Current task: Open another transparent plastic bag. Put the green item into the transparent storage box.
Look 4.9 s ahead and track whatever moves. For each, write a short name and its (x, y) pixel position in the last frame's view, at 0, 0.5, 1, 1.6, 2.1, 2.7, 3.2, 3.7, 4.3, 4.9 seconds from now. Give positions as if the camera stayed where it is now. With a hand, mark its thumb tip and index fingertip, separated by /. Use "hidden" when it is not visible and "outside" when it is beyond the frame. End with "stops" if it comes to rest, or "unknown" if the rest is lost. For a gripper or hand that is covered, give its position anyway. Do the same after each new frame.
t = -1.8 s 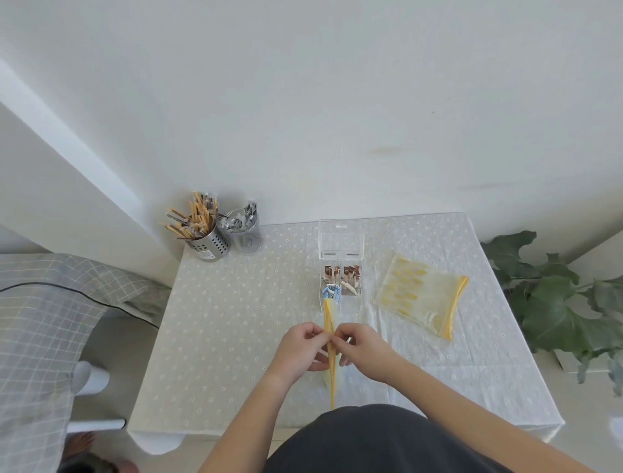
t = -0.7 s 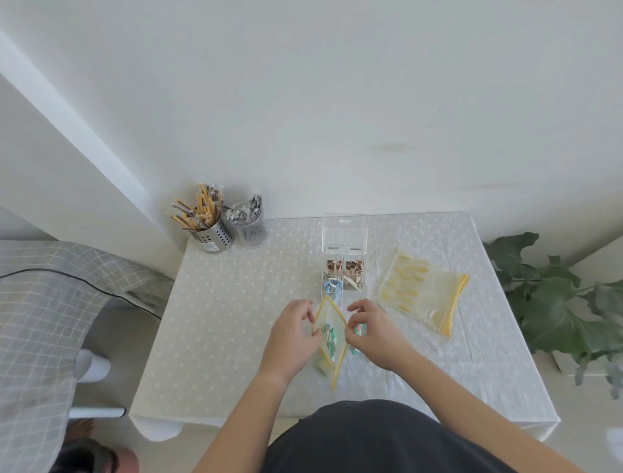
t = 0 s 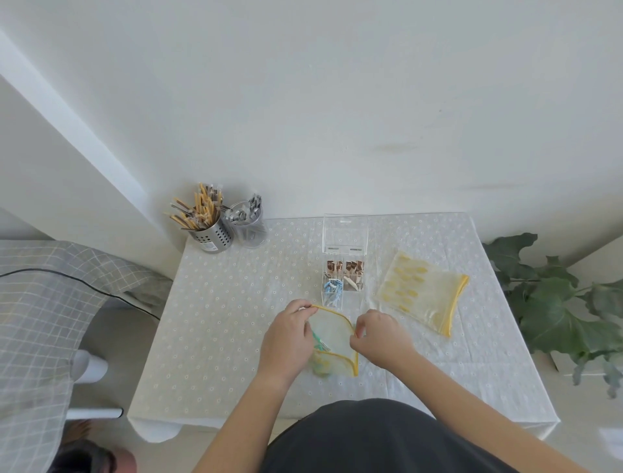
clear zip bag with yellow seal: (333, 341) (336, 329) (332, 322) (329, 322) (353, 330) (351, 333) (331, 323) (315, 310) (310, 318) (310, 322)
bunch of green-and-white sachets: hidden hidden hidden hidden hidden hidden (330, 323) (350, 271) (350, 280) (347, 285)
left hand: (302, 322)/(315, 307) (302, 328)/(316, 300) (299, 322)/(306, 297) (309, 329)/(318, 290) (322, 334)/(342, 296) (322, 336)/(341, 297) (312, 329)/(327, 287) (286, 324)/(291, 286) (278, 331)/(286, 295) (280, 337)/(288, 302)
right hand: (356, 336)/(358, 341) (354, 321)/(363, 321) (362, 334)/(371, 321) (346, 316)/(344, 313) (347, 324)/(347, 315) (342, 328)/(341, 323) (331, 313)/(333, 317) (360, 269)/(363, 269) (349, 281)/(354, 281) (346, 281)/(355, 286)

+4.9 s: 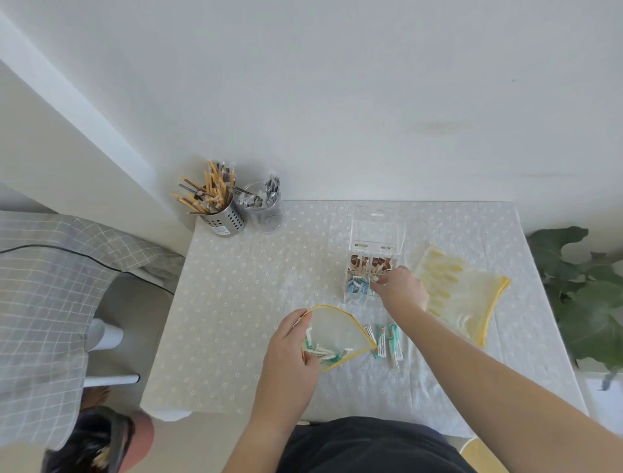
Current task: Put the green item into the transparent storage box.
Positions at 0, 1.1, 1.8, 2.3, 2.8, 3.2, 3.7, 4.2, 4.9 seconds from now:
clear zip bag with yellow seal: (337, 336) (366, 352) (379, 361) (382, 365) (380, 362) (383, 366) (383, 361) (375, 353) (367, 341)
bunch of green-and-white sachets: (375, 287) (379, 300) (379, 300) (379, 300) (379, 300) (379, 300) (379, 300) (379, 300) hidden
left hand: (302, 352)/(311, 312) (335, 349)/(357, 312) (349, 361)/(367, 321) (350, 364)/(370, 325) (347, 360)/(367, 323) (350, 361)/(371, 327) (349, 358)/(370, 322) (343, 351)/(361, 315) (328, 341)/(341, 305)
right hand: (374, 282)/(383, 287) (362, 341)/(340, 314) (366, 356)/(363, 342) (370, 358)/(369, 351) (370, 353)/(364, 345) (367, 353)/(361, 336) (364, 351)/(363, 348) (362, 354)/(369, 361) (398, 318)/(404, 318)

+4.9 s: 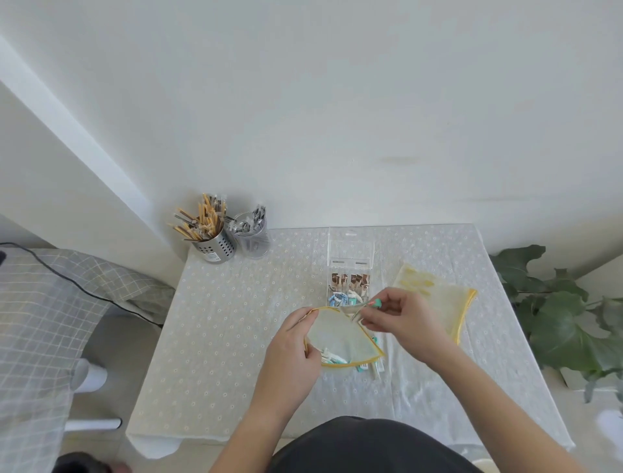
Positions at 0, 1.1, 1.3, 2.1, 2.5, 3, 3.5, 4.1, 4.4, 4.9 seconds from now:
clear zip bag with yellow seal: (341, 339) (327, 340) (326, 340) (327, 339) (331, 337) (348, 336) (367, 359) (371, 361) (366, 357) (333, 338)
bunch of green-and-white sachets: (363, 308) (356, 296) (355, 295) (353, 298) (356, 301) (356, 301) (356, 301) (356, 301) (356, 301) hidden
left hand: (306, 341)/(317, 308) (294, 346)/(302, 315) (293, 347)/(300, 315) (297, 344)/(303, 313) (299, 342)/(308, 309) (324, 342)/(341, 307) (338, 357)/(359, 322) (343, 359)/(364, 322) (338, 354)/(357, 318) (302, 349)/(310, 310)
right hand: (365, 314)/(371, 315) (367, 295)/(371, 300) (363, 297)/(371, 301) (368, 294)/(369, 303) (360, 284)/(360, 290) (342, 338)/(338, 325) (354, 344)/(350, 336) (356, 343)/(352, 339) (353, 346)/(354, 354) (348, 318)/(349, 318)

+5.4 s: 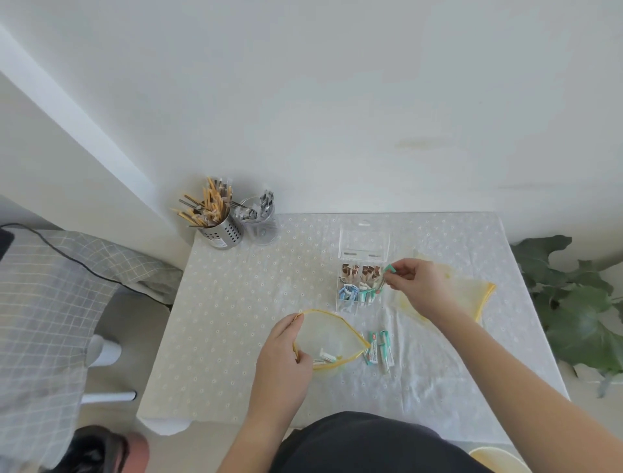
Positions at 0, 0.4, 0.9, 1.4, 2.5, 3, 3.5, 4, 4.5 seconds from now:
clear zip bag with yellow seal: (329, 338) (326, 337) (328, 338) (329, 340) (352, 350) (372, 359) (378, 357) (385, 363) (383, 364)
bunch of green-and-white sachets: (383, 279) (374, 290) (367, 293) (366, 291) (377, 300) stops
bunch of green-and-white sachets: (326, 358) (321, 355) (325, 355) (325, 358) (348, 353) hidden hidden hidden hidden
left hand: (295, 351)/(303, 314) (290, 347)/(297, 312) (295, 350)/(301, 314) (296, 350)/(301, 315) (325, 344)/(340, 312) (343, 361)/(364, 326) (345, 361)/(367, 324) (352, 365)/(373, 329) (354, 363)/(372, 326)
right hand: (387, 277)/(388, 276) (375, 290)/(379, 290) (380, 294)/(385, 302) (380, 293)/(383, 300) (359, 329)/(354, 336) (377, 346)/(377, 354) (371, 343)/(371, 339) stops

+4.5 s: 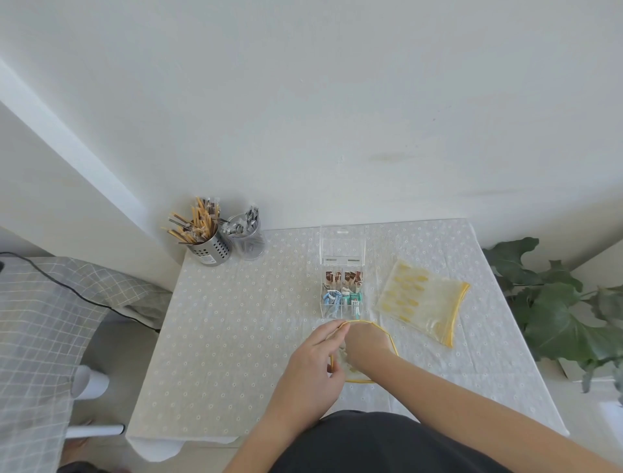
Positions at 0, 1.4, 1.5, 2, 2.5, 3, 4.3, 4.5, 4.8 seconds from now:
clear zip bag with yellow seal: (360, 353) (333, 334) (332, 334) (313, 337) (305, 338) (303, 334) (338, 318) (349, 291) (354, 297)
bunch of green-and-white sachets: hidden (346, 314) (353, 308) (364, 280) (351, 291) (346, 298) hidden hidden hidden
left hand: (333, 354)/(349, 318) (308, 342)/(309, 304) (305, 342)/(304, 304) (282, 353)/(283, 315) (275, 355)/(276, 319) (273, 349)/(272, 314) (296, 295)/(276, 276) (309, 308)/(306, 312) (331, 328)/(334, 331)
right hand: (355, 338)/(353, 337) (351, 314)/(351, 315) (356, 308)/(355, 309) (367, 279)/(367, 282) (352, 289)/(354, 288) (348, 299)/(346, 306) (376, 309)/(376, 318) (401, 298)/(397, 305) (411, 302)/(406, 310)

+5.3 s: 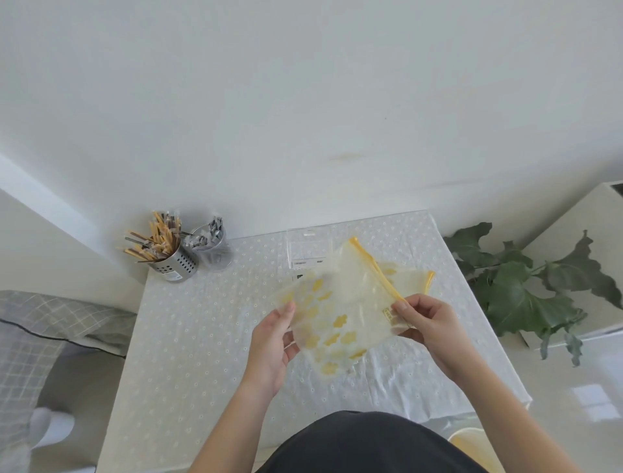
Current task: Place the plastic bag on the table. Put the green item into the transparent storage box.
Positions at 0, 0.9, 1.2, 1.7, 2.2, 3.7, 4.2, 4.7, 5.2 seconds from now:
clear zip bag with yellow seal: (343, 307) (389, 315) (404, 317) (417, 299) (393, 290) (388, 286) stops
small bunch of green-and-white sachets: (334, 353) (334, 353) (334, 353) (334, 353) (334, 353) (326, 340) (313, 280) (320, 290) (320, 291)
small bunch of green-and-white sachets: (347, 353) (347, 353) (347, 353) (347, 353) hidden (347, 337) (346, 282) (329, 286) (329, 289)
left hand: (294, 307)/(301, 307) (343, 305)/(315, 278) (356, 316)/(359, 302) (376, 317)/(377, 302) (365, 321)/(363, 305) (331, 345)/(329, 342) (317, 285)/(315, 280) (320, 294)/(322, 288) (322, 298)/(326, 290)
right hand: (397, 304)/(393, 313) (425, 293)/(414, 299) (435, 301)/(427, 303) (447, 297)/(442, 291) (421, 293)/(430, 279) (352, 349)/(356, 347) (339, 294)/(343, 294) (329, 298)/(333, 299) (332, 298)/(338, 301)

